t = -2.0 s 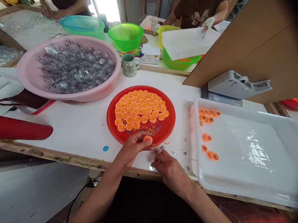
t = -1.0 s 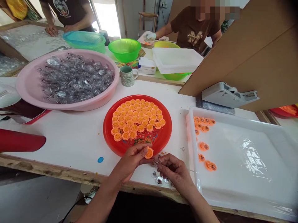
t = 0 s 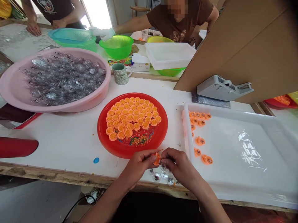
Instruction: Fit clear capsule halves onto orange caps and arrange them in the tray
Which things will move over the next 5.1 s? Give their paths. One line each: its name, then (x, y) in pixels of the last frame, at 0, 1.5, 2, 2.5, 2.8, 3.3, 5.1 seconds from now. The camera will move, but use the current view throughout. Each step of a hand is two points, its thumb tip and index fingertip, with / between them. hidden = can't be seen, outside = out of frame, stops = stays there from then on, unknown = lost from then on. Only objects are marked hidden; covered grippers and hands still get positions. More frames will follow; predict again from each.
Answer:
orange cap: (157, 159) (157, 158) (156, 154) (200, 132) (215, 117) (213, 116) (213, 116)
clear capsule half: (158, 158) (157, 160) (156, 155) (201, 131) (216, 117) (213, 116) (213, 116)
left hand: (160, 154)/(163, 149) (160, 161)/(162, 153) (157, 157)/(158, 151) (182, 138)/(185, 134) (177, 133)/(183, 132) (177, 133)/(180, 136) (162, 141)/(161, 139)
right hand: (164, 160)/(164, 165) (165, 160)/(161, 162) (162, 159)/(159, 153) (205, 132)/(202, 134) (219, 113)/(216, 117) (222, 128)/(222, 129) (227, 171)/(219, 168)

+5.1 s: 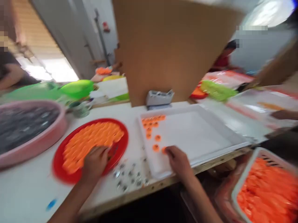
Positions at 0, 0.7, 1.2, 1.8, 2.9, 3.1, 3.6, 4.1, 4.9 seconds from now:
left hand: (111, 153)/(113, 153) (104, 179)/(110, 172) (97, 187)/(104, 180) (114, 181)/(121, 176) (99, 163)/(104, 168) (96, 176)/(100, 181) (96, 198)/(107, 188) (87, 202)/(95, 195) (96, 204)/(100, 204)
right hand: (168, 154)/(164, 155) (128, 165)/(121, 165) (125, 164)/(120, 165) (125, 149)/(122, 150) (126, 146)/(124, 147) (126, 146)/(124, 146) (119, 181)/(114, 185) (106, 196)/(102, 199) (109, 197)/(105, 203)

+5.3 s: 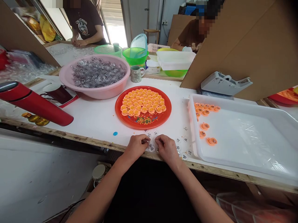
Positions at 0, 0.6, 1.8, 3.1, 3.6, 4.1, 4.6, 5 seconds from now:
clear capsule half: hidden hidden hidden hidden hidden hidden (160, 139) (167, 128)
left hand: (147, 143)/(151, 141) (146, 142)/(149, 143) (156, 143)/(157, 141) (132, 133)/(132, 133) (137, 117)/(138, 118) (144, 127)/(145, 128) (150, 129)/(151, 132) (163, 128)/(165, 128)
right hand: (159, 141)/(156, 143) (150, 146)/(146, 144) (154, 145)/(151, 141) (182, 140)/(177, 137) (181, 139)/(176, 138) (165, 122)/(161, 123) (165, 135)/(162, 138) (169, 123)/(168, 127)

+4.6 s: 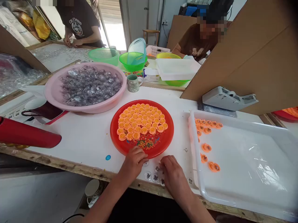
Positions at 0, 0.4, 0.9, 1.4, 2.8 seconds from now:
orange cap: (136, 136) (136, 136) (136, 136) (144, 140) (171, 147)
clear capsule half: (158, 168) (167, 160) (159, 160) (162, 159) (169, 153)
left hand: (148, 156)/(148, 159) (163, 161)/(164, 161) (148, 150)/(148, 150) (141, 144)/(142, 143) (168, 155)/(169, 146)
right hand: (164, 163)/(161, 168) (169, 156)/(168, 159) (158, 159)/(159, 159) (160, 157)/(162, 157) (172, 155)/(171, 148)

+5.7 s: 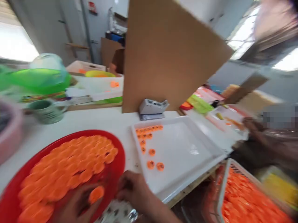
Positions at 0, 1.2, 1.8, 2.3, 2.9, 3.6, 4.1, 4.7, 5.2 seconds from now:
orange cap: (96, 195) (91, 202) (98, 201) (101, 203) (103, 200) (112, 186) (166, 131) (160, 131) (160, 131)
orange cap: (42, 214) (42, 214) (42, 214) (42, 214) (42, 214) (42, 214) (41, 220) outside (84, 205)
clear capsule half: hidden (113, 195) (105, 198) (106, 201) (106, 202) (113, 187) (166, 131) (160, 130) (160, 130)
left hand: (106, 186)/(105, 184) (93, 193)/(98, 188) (102, 199)/(105, 191) (102, 203)/(110, 195) (101, 205)/(107, 196) (84, 207)/(90, 197) (43, 219)/(45, 214) (48, 221)/(53, 215) (94, 202)/(92, 189)
right hand: (115, 200)/(117, 191) (111, 194)/(113, 187) (102, 203)/(105, 197) (107, 201)/(106, 198) (107, 200)/(112, 200) (112, 185)/(117, 184) (163, 123)/(164, 123) (142, 170)/(140, 171) (119, 206)/(115, 201)

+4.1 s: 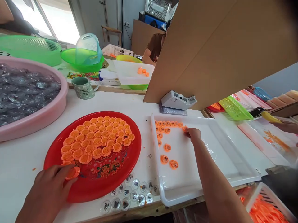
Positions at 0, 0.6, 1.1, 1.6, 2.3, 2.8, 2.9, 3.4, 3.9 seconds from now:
orange cap: (73, 173) (75, 178) (102, 175) (104, 175) (111, 178) (111, 175) (110, 176) (113, 176) (114, 178)
clear capsule half: hidden (132, 187) (127, 186) (126, 192) (120, 181) (116, 177) (115, 176) (117, 176) (117, 180)
left hand: (74, 173)/(75, 169) (78, 177)/(81, 173) (111, 175)/(110, 163) (108, 166)/(113, 162) (114, 169)/(119, 165) (114, 169)/(118, 163) (114, 169)/(118, 163) (122, 179)/(123, 165) (118, 182)/(124, 167)
right hand: (186, 120)/(186, 120) (158, 162)/(155, 163) (130, 185)/(128, 180) (126, 193)/(130, 190) (119, 181)/(123, 177) (116, 178)/(121, 177) (115, 179)/(122, 178) (120, 175)/(124, 176) (126, 176)/(122, 179)

